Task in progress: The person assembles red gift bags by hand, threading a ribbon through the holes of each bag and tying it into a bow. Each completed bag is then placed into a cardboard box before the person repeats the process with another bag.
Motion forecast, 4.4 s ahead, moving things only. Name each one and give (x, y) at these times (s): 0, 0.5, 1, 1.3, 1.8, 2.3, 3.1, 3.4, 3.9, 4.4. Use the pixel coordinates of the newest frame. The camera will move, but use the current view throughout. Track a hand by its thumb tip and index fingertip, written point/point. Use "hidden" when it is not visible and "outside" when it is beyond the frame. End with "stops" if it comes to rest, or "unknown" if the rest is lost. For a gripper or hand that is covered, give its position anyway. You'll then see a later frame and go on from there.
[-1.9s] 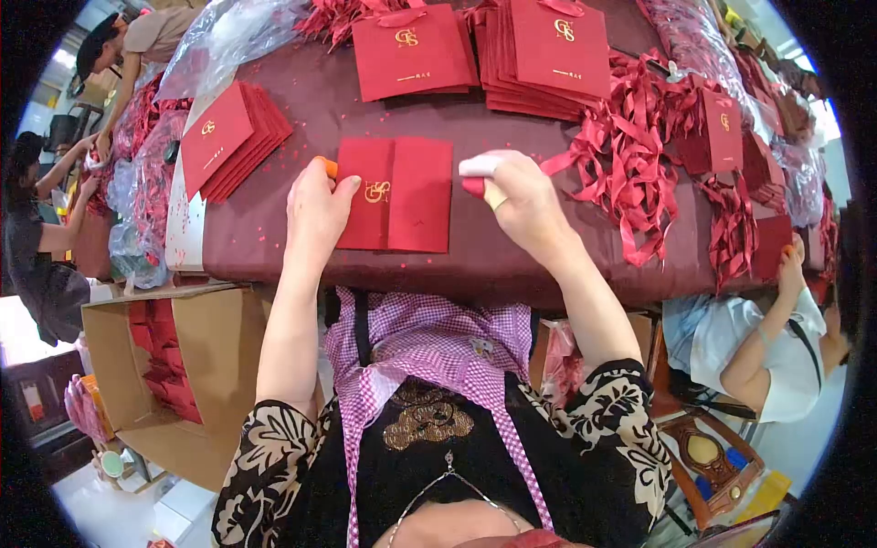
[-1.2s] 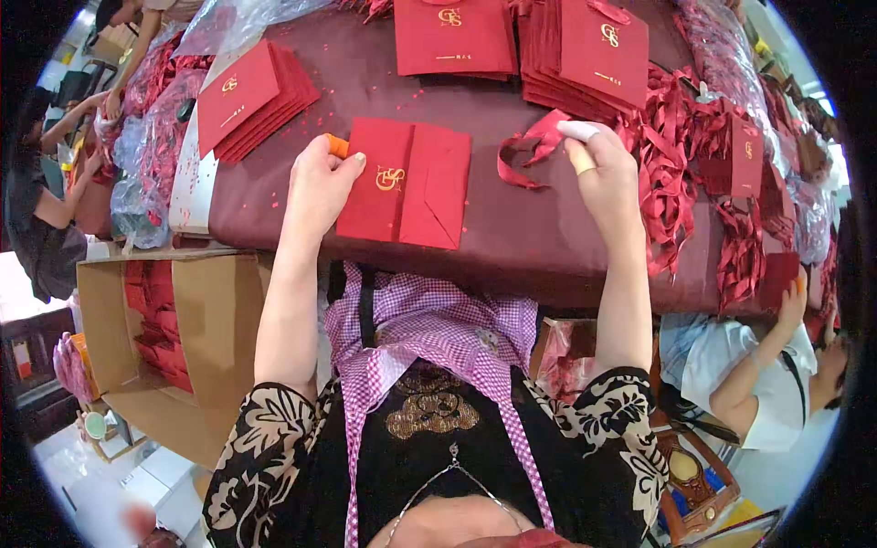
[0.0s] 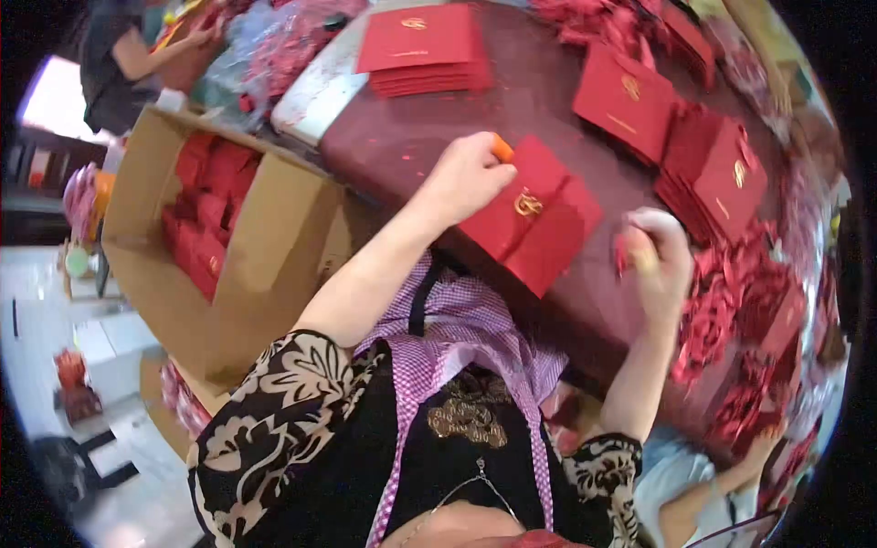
red paper gift bag with gold logo: (532, 215) (526, 237) (531, 237) (533, 243) (530, 282) (537, 262) (549, 277) (540, 283) (548, 279) (560, 263)
red satin ribbon: (626, 247) (633, 244) (635, 243) (638, 244) (645, 236) (627, 249) (595, 270) (588, 280) (555, 216) (576, 230)
left hand: (508, 173)/(506, 163) (517, 197)/(526, 181) (523, 202)/(531, 184) (526, 207)/(532, 191) (534, 214)/(543, 201) (544, 221)/(549, 204) (548, 220)/(553, 213) (546, 220)/(548, 218) (488, 135)/(497, 131) (512, 228)/(509, 211)
right hand: (631, 231)/(635, 220) (556, 217)/(562, 210) (555, 211)/(563, 208) (559, 212)/(564, 213) (557, 213)/(566, 214) (569, 224)/(578, 220) (586, 217)/(582, 192) (583, 227)/(579, 212) (594, 232)/(596, 220) (592, 203)/(587, 187)

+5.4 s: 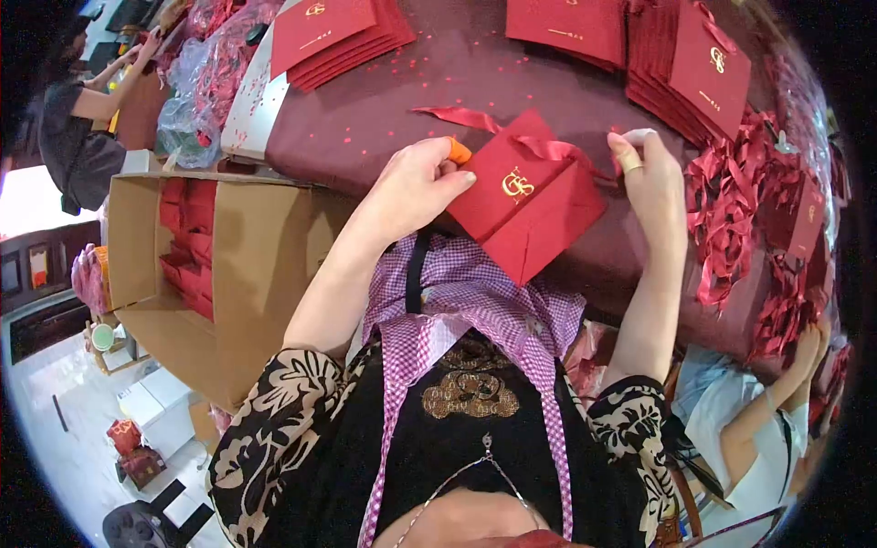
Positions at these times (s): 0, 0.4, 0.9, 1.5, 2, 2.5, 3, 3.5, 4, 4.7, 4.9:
red paper gift bag with gold logo: (523, 196) (515, 188) (509, 157) (510, 148) (511, 146) (514, 127) (494, 124) (505, 126) (515, 137) (510, 120) (501, 115)
red satin ribbon: (541, 148) (533, 132) (524, 120) (508, 115) (513, 115) (498, 106) (465, 107) (483, 109) (497, 116) (484, 108) (481, 102)
left hand: (465, 174)/(460, 160) (463, 164)/(455, 155) (458, 141)/(453, 133) (457, 163)/(470, 145) (458, 173)/(472, 147) (465, 179)/(480, 153) (471, 182)/(477, 164) (465, 166)/(468, 153) (462, 167)/(467, 151) (469, 168)/(471, 154) (471, 171)/(474, 154)
right hand: (615, 137)/(630, 140) (628, 138)/(627, 129) (578, 169)/(582, 144) (502, 186)/(506, 174) (494, 182)/(499, 171) (498, 181)/(496, 176) (488, 182)/(481, 175) (493, 174)/(492, 160) (504, 182)/(511, 176) (492, 174)/(493, 168) (492, 175)/(495, 163)

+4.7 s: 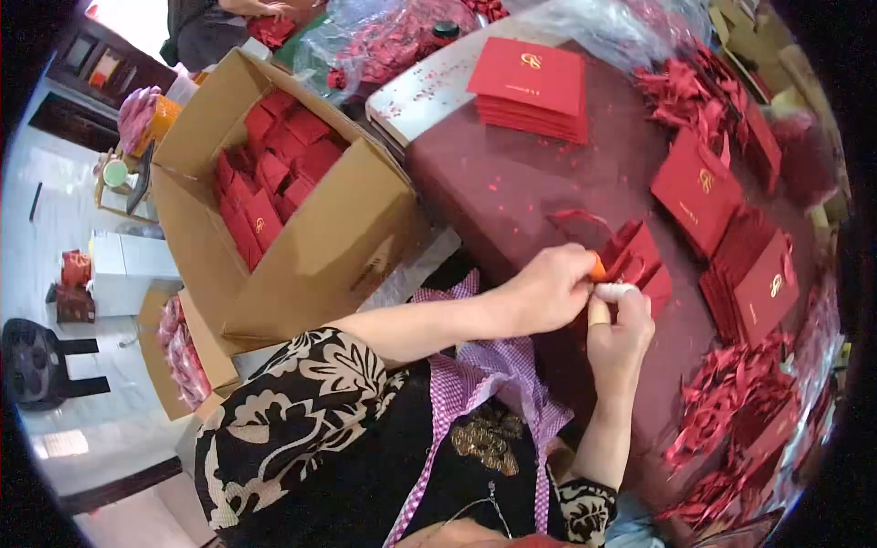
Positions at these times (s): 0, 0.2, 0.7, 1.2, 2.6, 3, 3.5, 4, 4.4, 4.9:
red paper gift bag with gold logo: (634, 267) (632, 260) (622, 271) (596, 365) (593, 349) (631, 339) (622, 302) (615, 301) (613, 304) (615, 311)
red satin ribbon: (623, 247) (624, 242) (617, 246) (607, 262) (633, 315) hidden hidden hidden hidden (610, 234)
red satin ribbon: hidden hidden hidden hidden hidden hidden (711, 381) (696, 372) stops
left hand: (587, 282)/(594, 272) (588, 286)/(596, 274) (585, 302)/(589, 293) (589, 332)/(593, 325) (607, 284)/(624, 271) (622, 287)/(631, 267) (611, 261)/(620, 248) (610, 264)/(617, 251) (609, 274)/(618, 256) (613, 279)/(622, 266)
right hand: (598, 295)/(604, 293) (598, 297)/(608, 291) (605, 306)/(620, 298) (609, 321)/(620, 294) (650, 298)/(638, 302) (665, 316)/(670, 298) (691, 373)/(698, 370) (652, 295)/(659, 277) (639, 282)/(647, 275) (637, 283)/(642, 276)

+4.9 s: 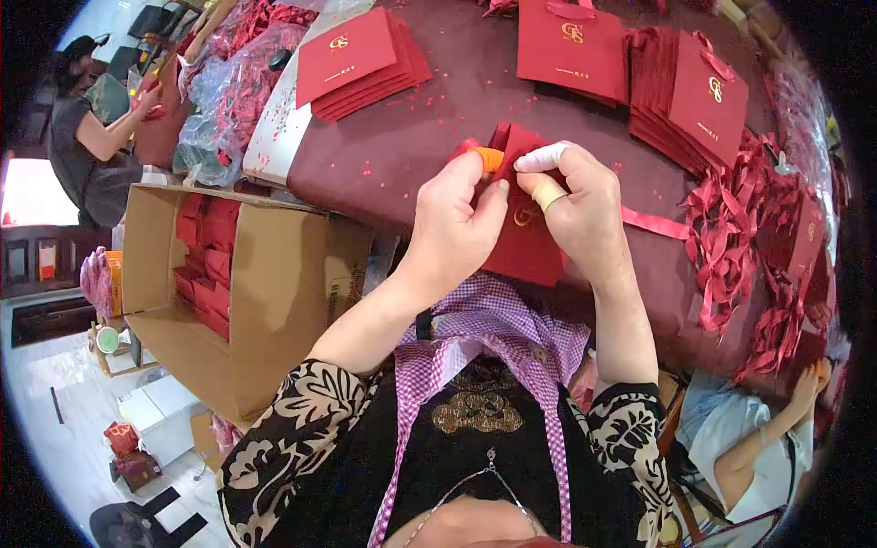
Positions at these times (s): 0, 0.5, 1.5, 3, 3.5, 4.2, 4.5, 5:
red paper gift bag with gold logo: (522, 216) (514, 249) (514, 248) (509, 268) (513, 238) (495, 219) (490, 209) (496, 208)
red satin ribbon: (466, 147) (440, 174) (441, 172) (441, 227) hidden hidden hidden hidden
red satin ribbon: (651, 223) (642, 244) (568, 248) (489, 180) (528, 177) (495, 164) (519, 155) (527, 157)
left hand: (498, 186)/(500, 168) (498, 194)/(498, 179) (502, 194)/(509, 177) (415, 136)/(427, 140) (450, 181)/(443, 170) (457, 187)/(448, 181) stops
right hand: (527, 175)/(529, 164) (520, 174)/(523, 170) (517, 197)/(535, 167) (542, 198)/(541, 193) (545, 166)/(541, 160) (568, 237)/(579, 213) (586, 222)/(597, 211) (604, 206)/(602, 196)

